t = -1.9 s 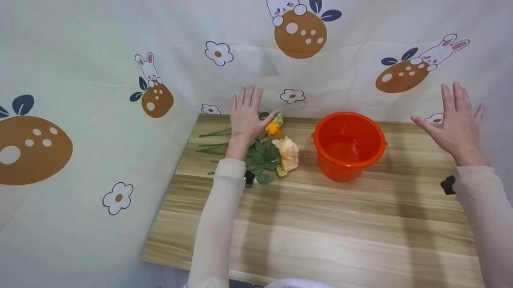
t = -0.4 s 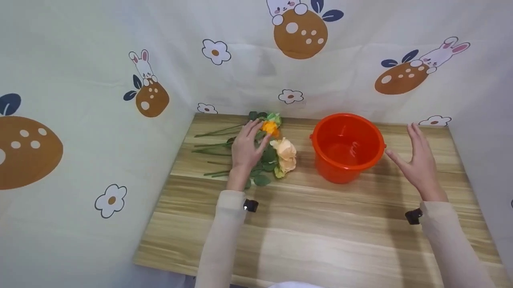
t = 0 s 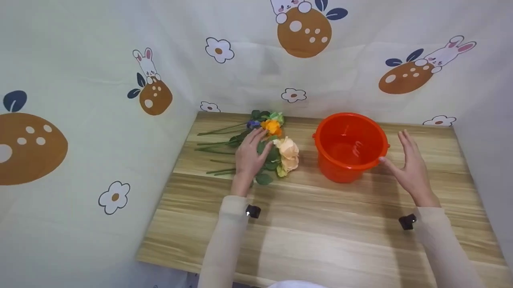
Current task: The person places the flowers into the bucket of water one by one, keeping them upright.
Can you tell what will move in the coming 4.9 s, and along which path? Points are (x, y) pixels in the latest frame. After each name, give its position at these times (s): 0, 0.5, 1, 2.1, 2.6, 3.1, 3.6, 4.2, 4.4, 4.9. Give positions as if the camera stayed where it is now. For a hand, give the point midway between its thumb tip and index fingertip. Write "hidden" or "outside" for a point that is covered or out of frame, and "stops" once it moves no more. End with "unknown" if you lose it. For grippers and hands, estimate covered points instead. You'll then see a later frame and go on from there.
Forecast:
left hand: (267, 139) (267, 146) (264, 151) (251, 163) (245, 169) (239, 173) (239, 174) (241, 177) (242, 177) (246, 177)
right hand: (386, 147) (376, 150) stops

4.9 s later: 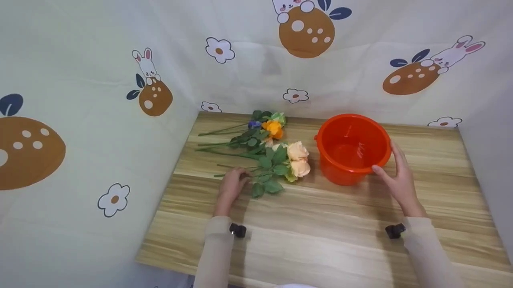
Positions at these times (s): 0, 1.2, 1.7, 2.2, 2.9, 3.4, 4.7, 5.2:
peach rose with broad leaves: (274, 160) (281, 138) (292, 132) (314, 120) (356, 104) (378, 100) (370, 114) (364, 120)
left hand: (247, 179) (261, 154) (270, 147) (289, 135) (326, 119) (350, 120) (352, 139) (349, 146)

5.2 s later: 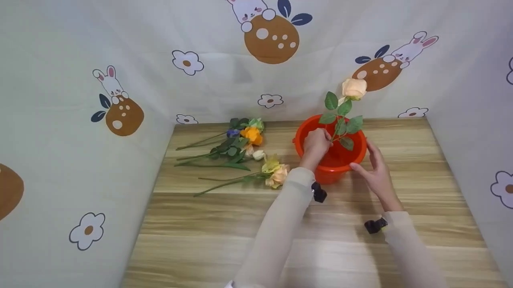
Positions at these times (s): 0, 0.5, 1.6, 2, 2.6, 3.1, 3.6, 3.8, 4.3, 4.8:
peach rose with broad leaves: (338, 118) (338, 120) (335, 128) stops
left hand: (327, 145) (327, 145) (328, 136) (314, 136) (269, 147) (243, 164) (241, 177) (241, 179) (240, 183) (242, 184)

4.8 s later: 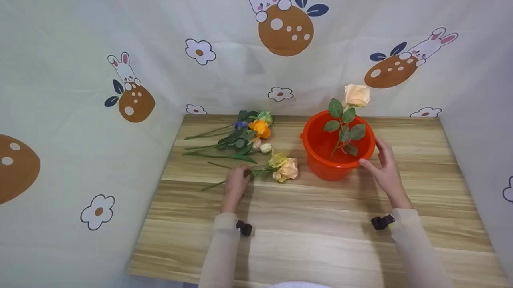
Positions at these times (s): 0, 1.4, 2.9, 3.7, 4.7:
peach rose with a loose petal: (262, 170) (268, 141) (314, 71) (334, 85) (339, 108)
left hand: (248, 176) (257, 152) (311, 91) (331, 103) (335, 127)

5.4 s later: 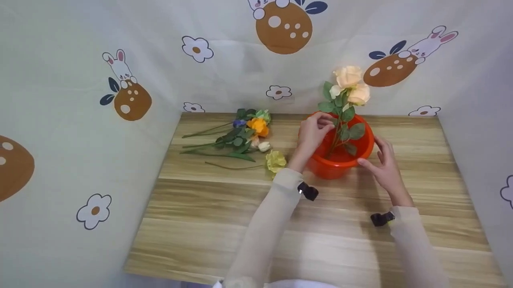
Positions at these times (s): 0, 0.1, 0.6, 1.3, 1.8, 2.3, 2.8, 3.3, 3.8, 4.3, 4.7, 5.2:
yellow flower with a thin stem: (273, 162) (273, 162) (273, 162) (273, 162) (273, 162) (273, 162) (273, 162) (272, 164) (273, 165) (274, 162) (270, 145) (266, 126)
left hand: (330, 124) (326, 123) (305, 122) (277, 129) (261, 140) (255, 152) (258, 161) (258, 167) (259, 169) (257, 167) (258, 157) (263, 140)

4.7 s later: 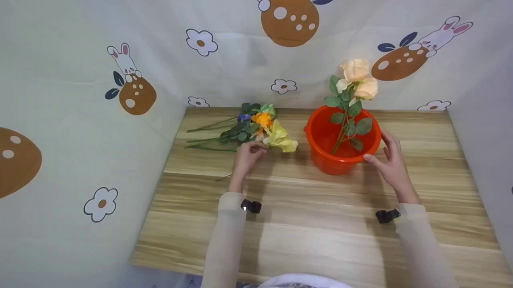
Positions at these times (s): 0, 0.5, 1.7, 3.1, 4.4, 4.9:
yellow flower with a thin stem: (275, 140) (271, 120) (302, 55) (327, 93) (319, 92) (319, 92)
left hand: (263, 152) (268, 135) (306, 74) (322, 113) (249, 134) (224, 145)

